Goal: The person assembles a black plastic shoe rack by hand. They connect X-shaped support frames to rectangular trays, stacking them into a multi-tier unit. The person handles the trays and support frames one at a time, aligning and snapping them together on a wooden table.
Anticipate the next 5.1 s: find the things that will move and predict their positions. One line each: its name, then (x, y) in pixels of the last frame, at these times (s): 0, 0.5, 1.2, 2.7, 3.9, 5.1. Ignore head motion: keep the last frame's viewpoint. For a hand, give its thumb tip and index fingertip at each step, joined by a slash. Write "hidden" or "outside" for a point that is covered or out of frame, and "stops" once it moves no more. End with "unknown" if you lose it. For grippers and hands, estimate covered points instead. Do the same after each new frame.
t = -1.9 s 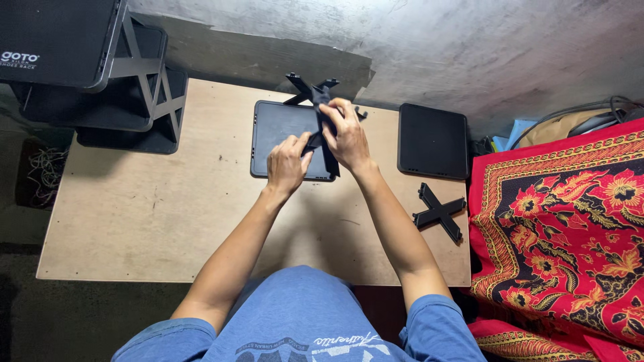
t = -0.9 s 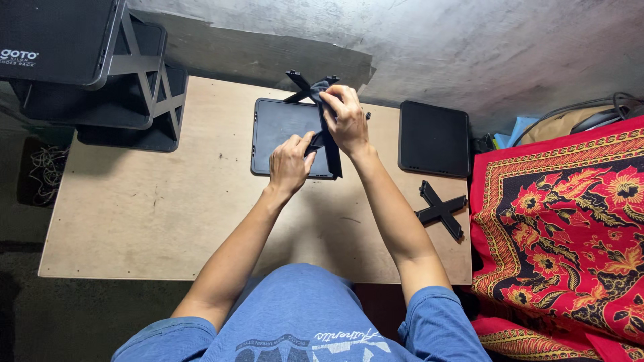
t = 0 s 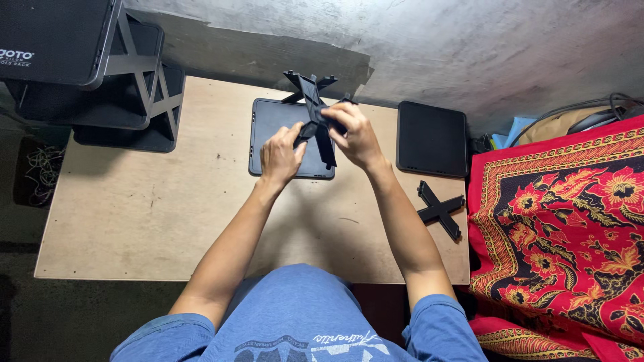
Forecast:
black X-shaped support frame: (318, 121) (316, 123) (314, 120) (328, 129) (317, 115) (320, 139)
small dark wiping cloth: (331, 121) (312, 115) (325, 122) (319, 83) (340, 131) (325, 99)
left hand: (305, 144)/(301, 123) (303, 147)/(299, 125) (299, 142)/(294, 122) (314, 151)/(313, 132) (312, 141)/(299, 121) (294, 112)/(300, 112)
right hand: (329, 128)/(324, 113) (318, 128)/(310, 113) (325, 130)/(318, 117) (327, 99)/(320, 83) (330, 128)/(328, 119) (329, 111)/(328, 95)

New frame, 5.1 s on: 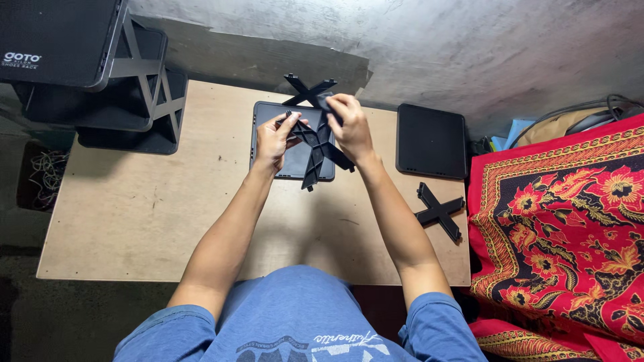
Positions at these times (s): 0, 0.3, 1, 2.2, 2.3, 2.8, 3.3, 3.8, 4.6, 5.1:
black X-shaped support frame: (320, 142) (306, 120) (320, 141) (322, 141) (322, 141) (306, 122) (322, 139) (305, 128) (316, 143) (303, 130)
small dark wiping cloth: (325, 103) (311, 148) (328, 92) (333, 92) (329, 97) (312, 159) (330, 93) (310, 152) (321, 110) (307, 170)
left hand: (295, 115)/(300, 116) (273, 99)/(279, 99) (292, 114)/(298, 115) (294, 114)/(299, 114) (297, 114)/(302, 114) (271, 100)/(278, 103) (292, 113)/(298, 113) (274, 104)/(279, 104) (290, 114)/(296, 113) (272, 106)/(278, 107)
right hand: (329, 114)/(328, 99) (311, 156)/(302, 143) (332, 104)/(331, 86) (334, 103)/(333, 86) (330, 107)/(330, 92) (313, 168)/(302, 157) (334, 107)/(333, 90) (312, 160)/(305, 147) (325, 124)/(320, 108) (310, 181)/(300, 170)

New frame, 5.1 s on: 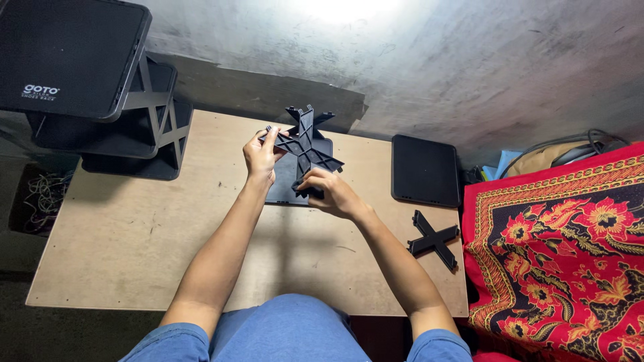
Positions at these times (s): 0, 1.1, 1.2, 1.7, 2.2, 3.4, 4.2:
black X-shaped support frame: (304, 151) (305, 152) (303, 152) (321, 166) (304, 150) (310, 153) (326, 166)
small dark wiping cloth: (308, 189) (308, 187) (306, 192) (332, 121) (305, 176) (316, 161) (334, 122)
left hand: (275, 128)/(281, 129) (276, 129)/(281, 129) (275, 129)/(280, 129) (295, 137)/(301, 136) (275, 126)/(281, 127) (287, 129)/(292, 129) (300, 138)/(306, 137)
right hand: (310, 199)/(301, 189) (308, 196)/(301, 188) (309, 201)/(301, 194) (333, 131)/(334, 119) (305, 182)/(301, 176) (316, 163)/(312, 155) (337, 131)/(336, 119)

